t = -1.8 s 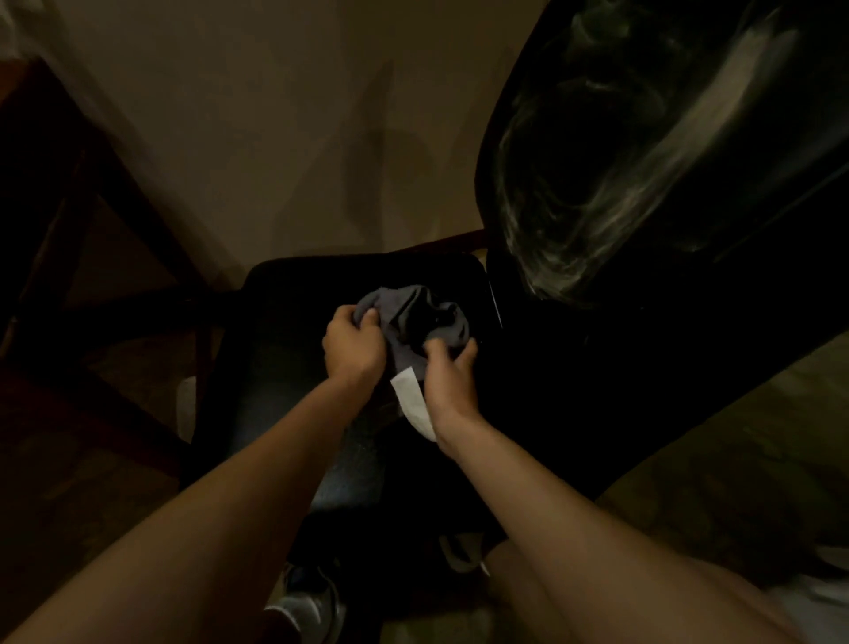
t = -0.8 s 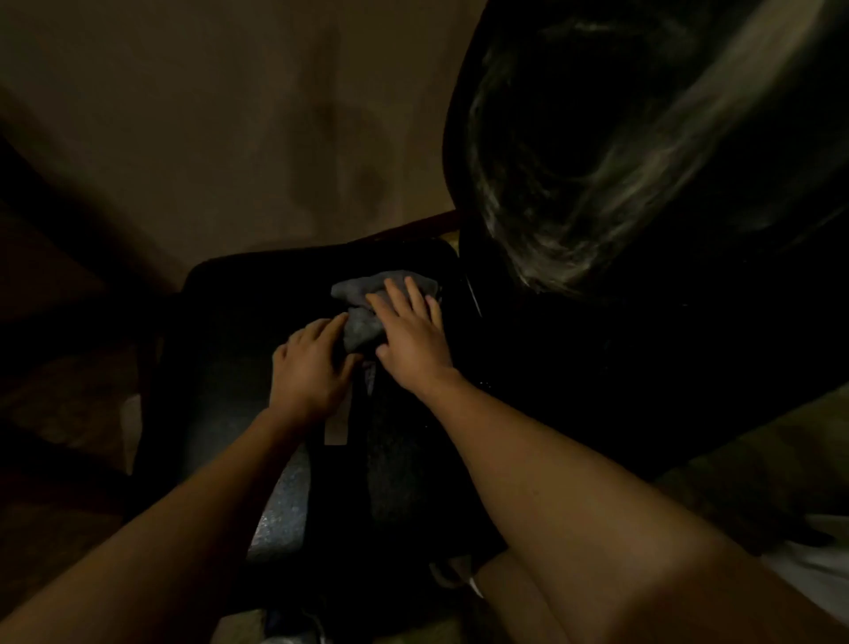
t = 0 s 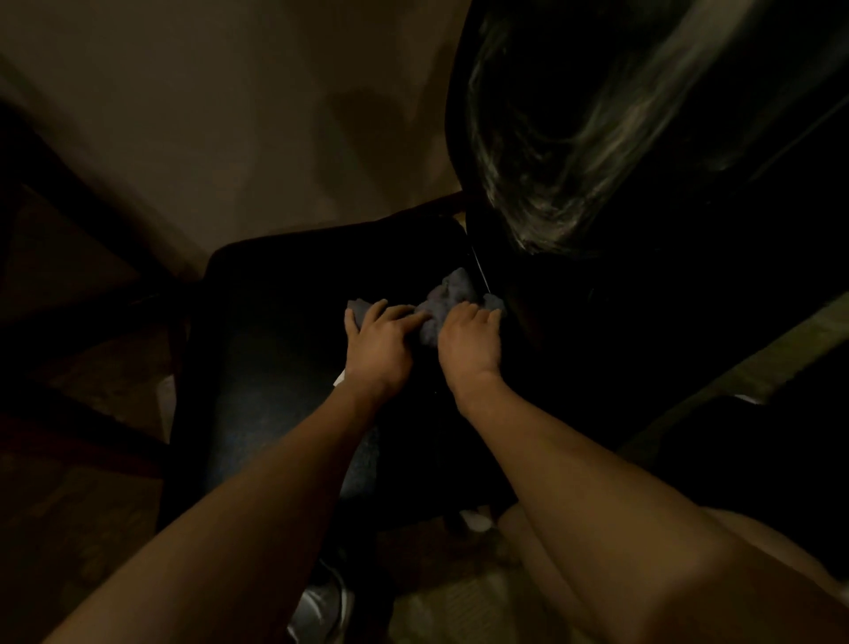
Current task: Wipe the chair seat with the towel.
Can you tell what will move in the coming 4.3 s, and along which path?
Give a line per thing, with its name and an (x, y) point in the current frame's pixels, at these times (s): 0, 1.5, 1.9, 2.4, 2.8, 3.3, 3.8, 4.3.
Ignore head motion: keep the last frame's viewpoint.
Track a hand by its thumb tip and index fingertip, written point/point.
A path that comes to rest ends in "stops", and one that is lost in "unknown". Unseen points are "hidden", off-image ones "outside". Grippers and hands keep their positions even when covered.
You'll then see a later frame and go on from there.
gray towel with white tag: (431, 312) (403, 424) (388, 328) (408, 376) (399, 474) (364, 540) (330, 555) (323, 569)
left hand: (408, 338)/(427, 307) (349, 416)/(347, 399) (339, 356)/(339, 337) (356, 399)/(358, 388) (337, 488)/(342, 468) (290, 532)/(285, 531) (259, 552)/(263, 568) (263, 561)/(269, 582)
right hand: (460, 325)/(472, 311) (424, 395)/(455, 382) (413, 316)/(409, 304) (433, 368)/(424, 353) (423, 467)/(414, 440) (379, 498)/(383, 495) (363, 541)/(371, 553) (362, 529)/(365, 532)

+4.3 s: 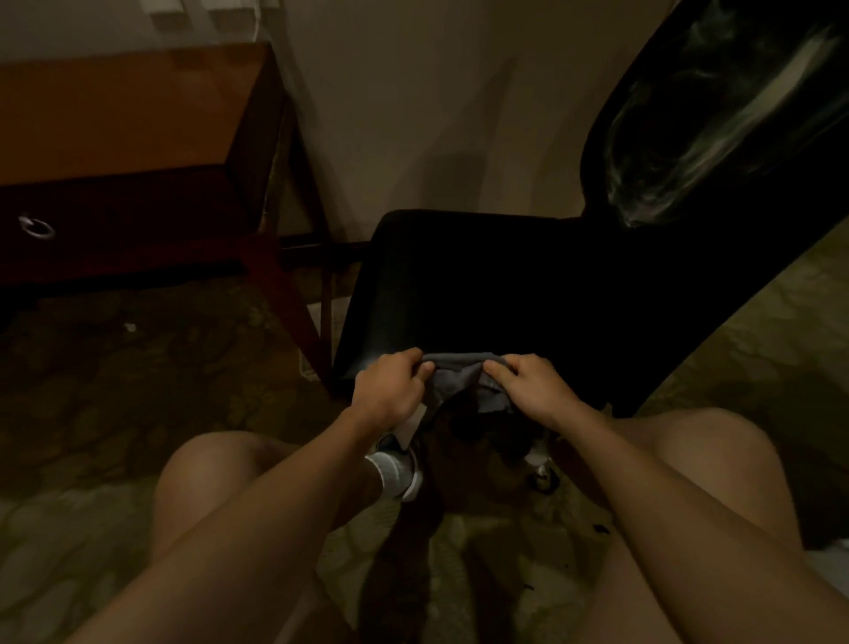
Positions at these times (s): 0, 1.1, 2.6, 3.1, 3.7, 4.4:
gray towel with white tag: (458, 380) (469, 319) (512, 315) (505, 293) (482, 246) (479, 236)
black leather swivel chair: (586, 266) (578, 258) (575, 242) (576, 244) (572, 238) (575, 251)
left hand: (431, 359)/(427, 375) (454, 331)/(459, 309) (488, 331)/(496, 312) (470, 302)/(480, 288) (462, 245)/(464, 233) (464, 238)/(468, 223)
right hand: (486, 364)/(482, 374) (461, 330)/(472, 305) (518, 320)/(546, 296) (504, 294)/(536, 268) (488, 242)/(515, 221) (482, 226)/(513, 213)

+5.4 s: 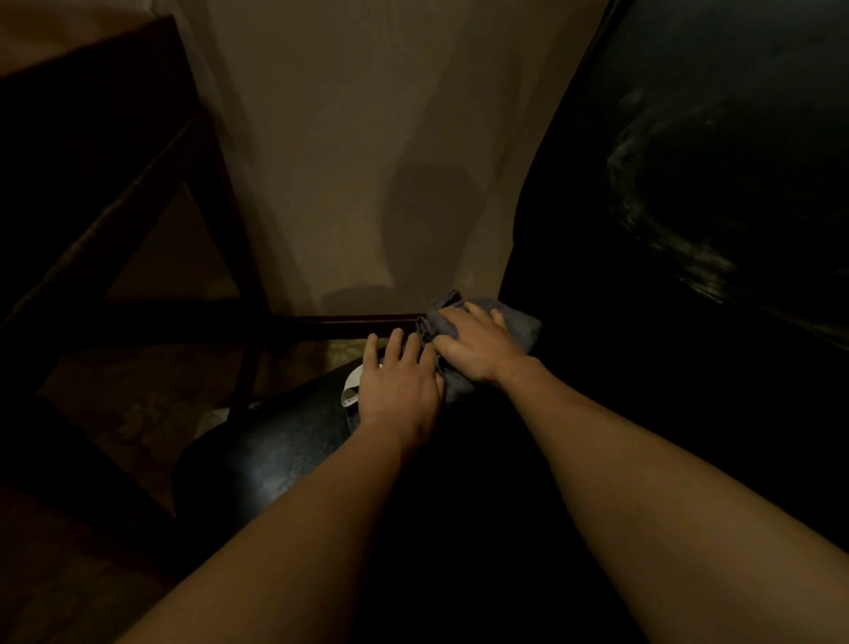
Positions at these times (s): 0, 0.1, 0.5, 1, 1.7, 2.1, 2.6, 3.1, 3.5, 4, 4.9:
gray towel with white tag: (444, 356) (435, 362) (377, 393) (335, 440) (300, 533) outside outside outside outside outside outside
black leather swivel chair: (630, 392) (626, 391) (596, 396) (584, 373) (544, 385) (497, 383) (437, 430) (428, 495) (406, 568) (422, 558) (397, 424)
left hand: (441, 365)/(433, 333) (428, 370)/(424, 336) (357, 416)/(359, 375) (317, 480)/(317, 427) (267, 592)/(273, 514) outside/(264, 628) outside outside outside outside outside
right hand: (437, 339)/(436, 327) (432, 343)/(424, 325) (373, 383)/(369, 342) (333, 437)/(327, 381) (292, 551)/(302, 459) outside/(320, 553) outside outside outside outside outside

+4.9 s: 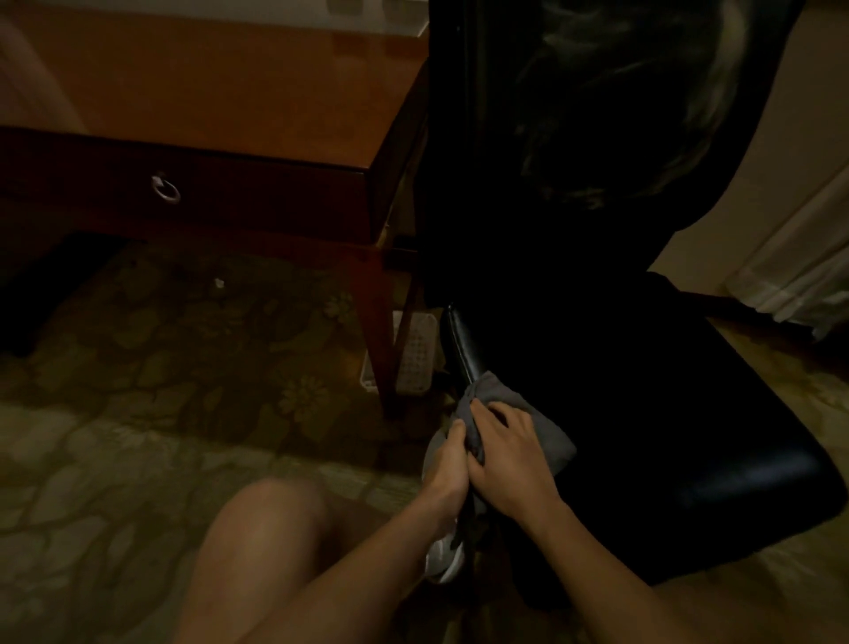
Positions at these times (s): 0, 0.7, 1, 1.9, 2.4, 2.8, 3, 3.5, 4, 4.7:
gray towel with white tag: (487, 425) (484, 394) (480, 377) (465, 317) (482, 357) (508, 437) (519, 467) (555, 521) (568, 543) (545, 528)
black leather swivel chair: (564, 279) (556, 277) (553, 277) (554, 277) (554, 282) (571, 295) (577, 302) (584, 316) (585, 322) (612, 326)
left hand: (462, 425)/(487, 436) (453, 381)/(462, 387) (450, 362)/(460, 376) (439, 289)/(445, 300) (457, 350)/(449, 351) (497, 425)/(473, 418) (513, 460)/(482, 444) (539, 537)/(508, 510) (564, 560)/(535, 541) (540, 538)/(519, 522)
right hand: (463, 450)/(475, 409) (463, 410)/(471, 365) (459, 387)/(470, 341) (440, 310)/(457, 277) (455, 371)/(480, 324) (490, 455)/(519, 401) (501, 489)/(532, 431) (546, 558)/(560, 488) (580, 582)/(578, 502) (564, 562)/(554, 494)

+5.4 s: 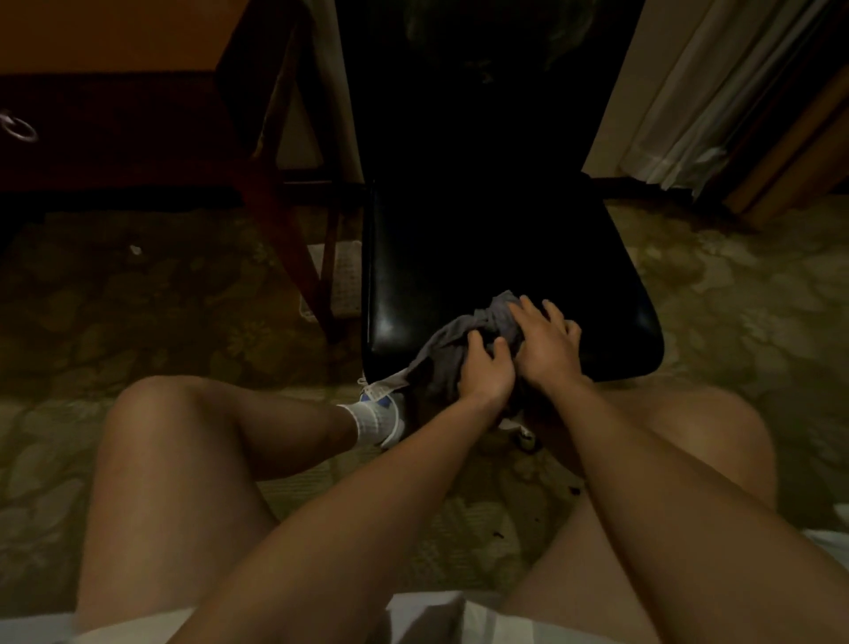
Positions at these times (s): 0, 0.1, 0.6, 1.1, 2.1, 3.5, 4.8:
gray towel with white tag: (467, 345) (466, 341) (443, 334) (459, 337) (440, 340) (447, 362) (438, 353)
black leather swivel chair: (480, 182) (482, 180) (500, 182) (497, 180) (522, 185) (549, 201) (563, 214)
left hand: (499, 339)/(472, 326) (493, 339)/(465, 328) (449, 336)/(432, 324) (474, 342)/(465, 331) (457, 347)/(450, 334) (460, 368)/(457, 352) (471, 342)/(445, 329)
right hand: (522, 342)/(515, 297) (515, 341)/(507, 298) (477, 340)/(468, 299) (511, 345)/(494, 304) (493, 345)/(470, 305) (503, 370)/(476, 332) (508, 341)/(484, 304)

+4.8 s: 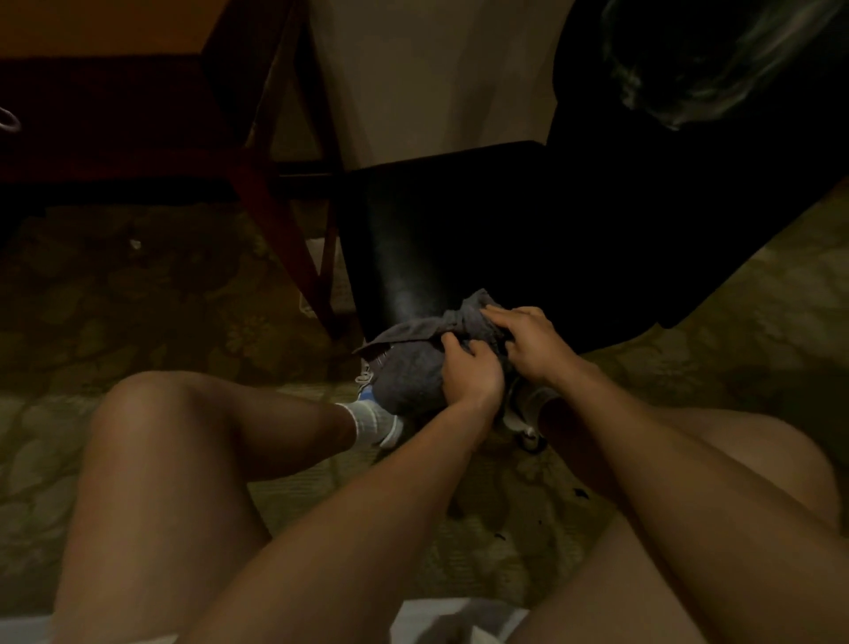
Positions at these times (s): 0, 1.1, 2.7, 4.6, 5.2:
gray towel with white tag: (438, 352) (477, 336) (561, 314) (548, 319) (474, 316)
black leather swivel chair: (570, 206) (591, 210) (619, 211) (606, 208) (606, 208)
left hand: (472, 341)/(445, 327) (521, 333)/(491, 320) (566, 329)/(577, 301) (531, 300)/(552, 337) (456, 327)/(463, 324)
right hand: (512, 340)/(486, 301) (547, 333)/(537, 292) (587, 346)/(620, 342) unknown

